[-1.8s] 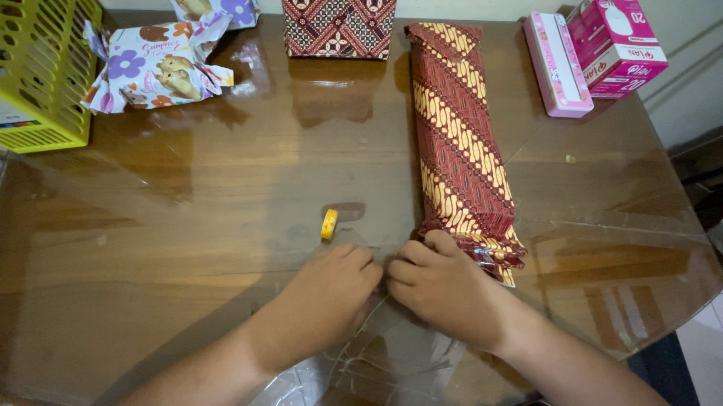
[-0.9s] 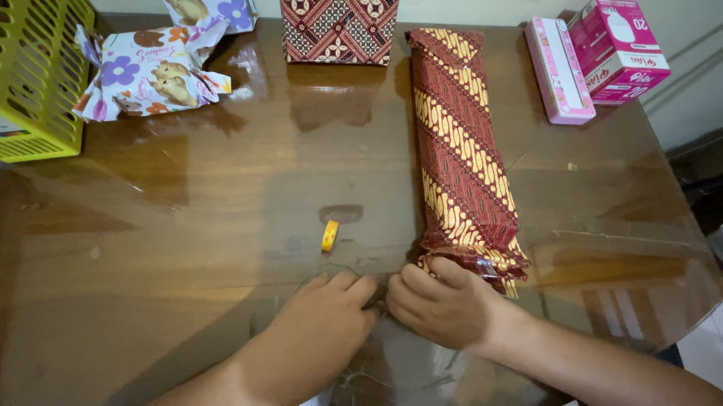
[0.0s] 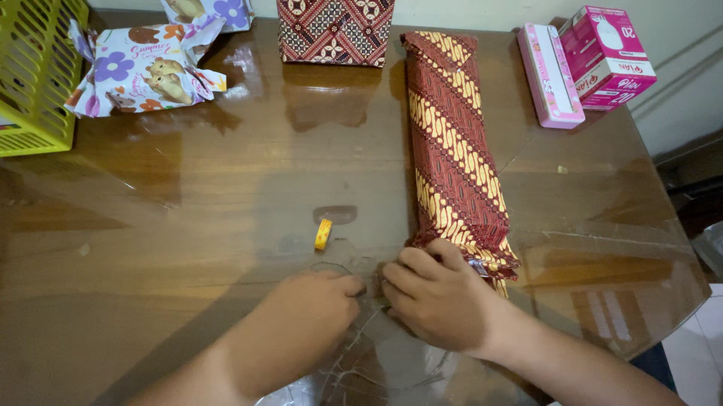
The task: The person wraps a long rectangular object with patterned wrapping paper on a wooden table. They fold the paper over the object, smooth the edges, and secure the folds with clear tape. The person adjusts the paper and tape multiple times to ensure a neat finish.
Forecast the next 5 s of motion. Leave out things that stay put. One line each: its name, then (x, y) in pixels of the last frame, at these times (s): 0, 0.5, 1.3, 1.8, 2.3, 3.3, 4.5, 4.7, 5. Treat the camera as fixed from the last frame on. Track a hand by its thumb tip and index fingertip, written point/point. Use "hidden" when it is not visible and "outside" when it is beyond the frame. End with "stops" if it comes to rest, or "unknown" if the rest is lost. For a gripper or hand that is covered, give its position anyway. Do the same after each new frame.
long package wrapped in red and gold striped batik paper: (455, 157) (455, 157) (455, 157) (455, 157) (455, 157) (458, 161) (462, 142) stops
left hand: (342, 333)/(338, 329) (347, 340)/(336, 329) (348, 341)/(340, 334) (347, 345)/(344, 332) (347, 342)/(344, 335) (383, 319)/(391, 260) (474, 225)/(480, 198) (460, 225)/(470, 192) (478, 235)/(490, 174)
right hand: (399, 312)/(391, 285) (387, 313)/(392, 295) (395, 315)/(392, 291) (382, 320)/(388, 291) (389, 312)/(392, 295) (452, 292)/(449, 277) (523, 253)/(536, 229) (516, 255)/(532, 224) (505, 251)/(527, 223)

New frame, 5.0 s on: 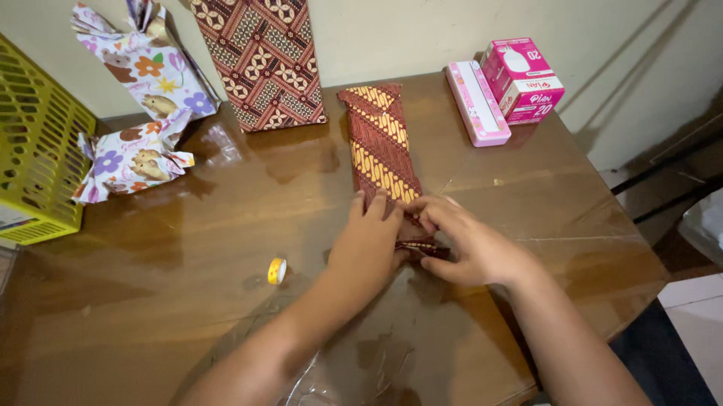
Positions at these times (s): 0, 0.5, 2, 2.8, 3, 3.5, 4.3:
long package wrapped in red and gold striped batik paper: (384, 173) (384, 166) (438, 159) (476, 155) (475, 155) (468, 161) (462, 161)
left hand: (408, 252)/(403, 199) (402, 241)/(418, 181) (463, 0)/(410, 16) (563, 26)/outside outside outside outside
right hand: (427, 263)/(436, 235) (435, 247)/(433, 214) outside outside outside outside/(549, 4) outside/(513, 8)

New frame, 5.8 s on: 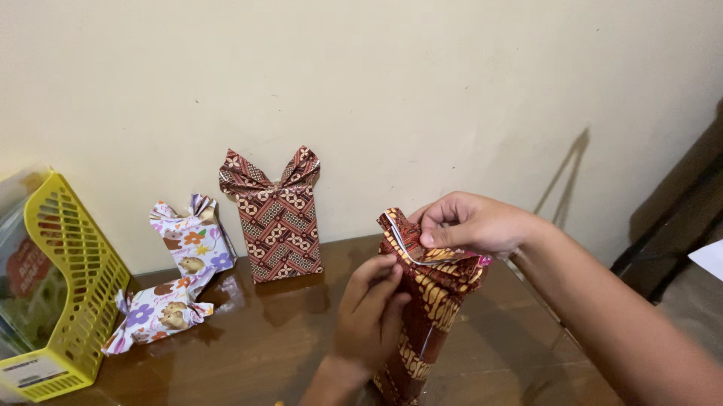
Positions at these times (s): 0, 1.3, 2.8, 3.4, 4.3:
long package wrapped in red and gold striped batik paper: (425, 312) (437, 330) (413, 309) (404, 262) (360, 199)
left hand: (404, 291)/(399, 266) (415, 327)/(419, 285) (425, 314)/(355, 250) (387, 224)/(389, 211) (355, 224)/(342, 206)
right hand: (426, 240)/(437, 248) (426, 284)/(432, 283) (446, 286)/(441, 237) (398, 324)/(392, 278) (356, 253)/(376, 218)

